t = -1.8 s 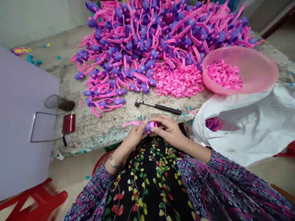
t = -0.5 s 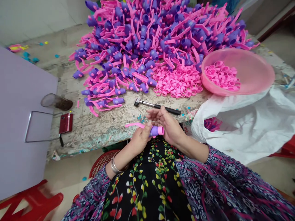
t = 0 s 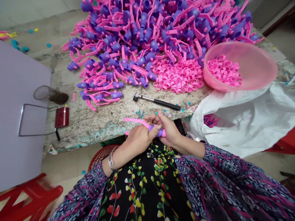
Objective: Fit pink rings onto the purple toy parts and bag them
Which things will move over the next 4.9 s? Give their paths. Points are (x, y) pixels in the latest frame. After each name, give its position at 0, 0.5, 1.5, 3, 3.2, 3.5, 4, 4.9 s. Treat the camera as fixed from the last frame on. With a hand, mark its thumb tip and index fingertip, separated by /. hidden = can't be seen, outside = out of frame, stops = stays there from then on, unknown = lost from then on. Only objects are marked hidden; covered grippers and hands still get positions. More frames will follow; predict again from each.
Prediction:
purple toy part with pink legs: (156, 131) (158, 137) (156, 136) (154, 132) (152, 129) (146, 127) (126, 116) (117, 106)
pink ring: (164, 133) (165, 138) (162, 137) (158, 132) (158, 128) (151, 123) (127, 110) (120, 101)
small hammer with black handle: (157, 102) (157, 102) (157, 102) (157, 102) (157, 102) (157, 102) (154, 102) (168, 89)
left hand: (158, 126)/(156, 127) (162, 131)/(159, 129) (158, 125)/(158, 132) unknown
right hand: (160, 107)/(146, 120) (158, 117)/(149, 123) (161, 110)/(146, 122) (154, 111)/(147, 118) (160, 106)/(147, 116) (149, 126)/(150, 122) (164, 107)/(165, 102) (162, 112)/(156, 104)

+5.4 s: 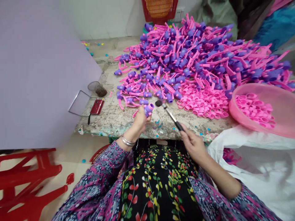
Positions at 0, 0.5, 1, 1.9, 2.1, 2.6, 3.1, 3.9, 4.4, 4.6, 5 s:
purple toy part with pink legs: (148, 110) (150, 109) (151, 108) (160, 121) (171, 127) (264, 158) hidden hidden hidden hidden hidden
pink ring: (152, 106) (155, 106) (156, 106) (167, 117) (178, 126) hidden hidden hidden hidden hidden hidden
small hammer with black handle: (173, 118) (182, 114) (183, 115) (174, 118) (178, 120) stops
purple toy part with pink legs: (130, 101) (130, 101) (130, 101) (130, 101) (130, 101) (130, 101) (130, 101) (132, 106) (128, 92) (123, 82) (150, 98)
purple toy part with pink legs: (143, 102) (143, 102) (143, 102) (143, 102) (143, 102) (143, 102) (143, 102) (146, 107) (136, 105) (139, 105) (139, 105)
left hand: (143, 102)/(149, 112) (146, 102)/(149, 111) (146, 102)/(149, 111) (157, 113)/(163, 125) (167, 118)/(169, 133) (160, 122)/(160, 124) (139, 104)/(136, 98) (133, 109)/(131, 108) (130, 100)/(126, 99) (124, 92)/(121, 90) (143, 105)/(137, 102)
right hand: (183, 131)/(179, 121) (181, 133)/(177, 122) (183, 133)/(181, 122) (178, 126)/(178, 118) (173, 129)/(171, 120) (273, 147)/(257, 149) unknown

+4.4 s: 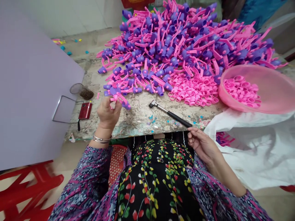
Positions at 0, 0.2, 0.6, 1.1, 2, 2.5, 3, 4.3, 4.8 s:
purple toy part with pink legs: (114, 92) (106, 82) (137, 95) (172, 123) (168, 130) (169, 126) (161, 129) (158, 126) (158, 127)
pink ring: hidden hidden hidden hidden hidden hidden hidden (191, 109) (188, 103)
left hand: (118, 101)/(114, 100) (110, 93)/(105, 91) (131, 104)/(124, 101) (158, 122)/(153, 121) (164, 134)/(160, 130) (167, 132)/(162, 131) (160, 118)/(162, 130) (155, 115)/(164, 129) (155, 116)/(165, 129)
right hand: (190, 131)/(189, 129) (189, 131)/(189, 129) (187, 131)/(186, 129) (174, 129)/(172, 118) (169, 135)/(167, 123) (172, 130)/(169, 125) (165, 131)/(159, 126) (194, 110)/(193, 106) (189, 104)/(187, 101)

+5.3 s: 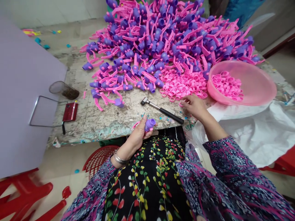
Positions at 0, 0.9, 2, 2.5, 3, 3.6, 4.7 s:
purple toy part with pink legs: (149, 125) (154, 129) (154, 129) (155, 129) (153, 129) (149, 128) (152, 130)
pink ring: (183, 103) (165, 124) (163, 127) (162, 128) (160, 128) (159, 127) (158, 128)
left hand: (146, 114)/(157, 126) (152, 120)/(156, 132) (152, 123)/(151, 137) (154, 123)/(150, 137) (156, 124)/(151, 132) (154, 124)/(148, 130) (154, 121)/(154, 133)
right hand: (181, 102)/(181, 99) (168, 127)/(165, 119) (166, 128)/(162, 122) (164, 129)/(161, 123) (160, 130)/(160, 125) (158, 129)/(157, 124) (155, 132)/(153, 126)

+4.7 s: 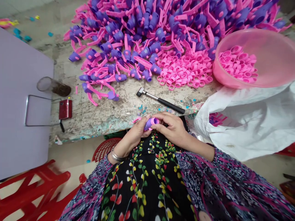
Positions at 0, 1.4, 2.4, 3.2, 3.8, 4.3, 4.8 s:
small hammer with black handle: (160, 101) (160, 101) (160, 101) (160, 101) (158, 100) (159, 101) (149, 105)
purple toy part with pink legs: (148, 124) hidden (159, 133) (158, 129) (143, 120) (132, 114) (126, 104)
pink ring: (155, 122) hidden (166, 136) (164, 131) (149, 118) (136, 110) (128, 98)
right hand: (152, 126)/(149, 120) (161, 120)/(155, 114) (163, 110)/(149, 119) (161, 108)/(155, 114) (169, 106)/(170, 101) (168, 107)/(170, 105) (161, 116)/(158, 109)

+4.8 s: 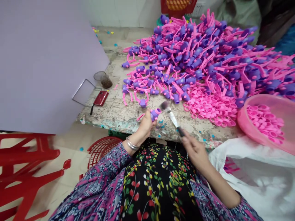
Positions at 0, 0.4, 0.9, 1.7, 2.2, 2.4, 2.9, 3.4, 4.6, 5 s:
small hammer with black handle: (176, 123) (175, 125) (179, 124) (183, 124) stops
purple toy part with pink legs: (154, 114) (156, 116) (156, 113) (176, 130) (262, 163) (259, 171) hidden hidden hidden hidden
pink ring: (159, 110) (159, 113) (160, 110) (183, 131) hidden hidden hidden hidden hidden hidden
purple toy part with pink legs: (143, 103) (143, 103) (143, 103) (143, 103) (143, 103) (144, 102) (154, 112) (174, 130) (174, 135) (172, 138)
left hand: (148, 107)/(154, 119) (150, 108)/(156, 118) (151, 108)/(156, 118) (174, 121)/(175, 135) (157, 109)/(153, 104) (150, 103)/(144, 96) (149, 101)/(149, 105) (164, 121)/(166, 123) (171, 126)/(170, 132) (176, 133)/(174, 137)

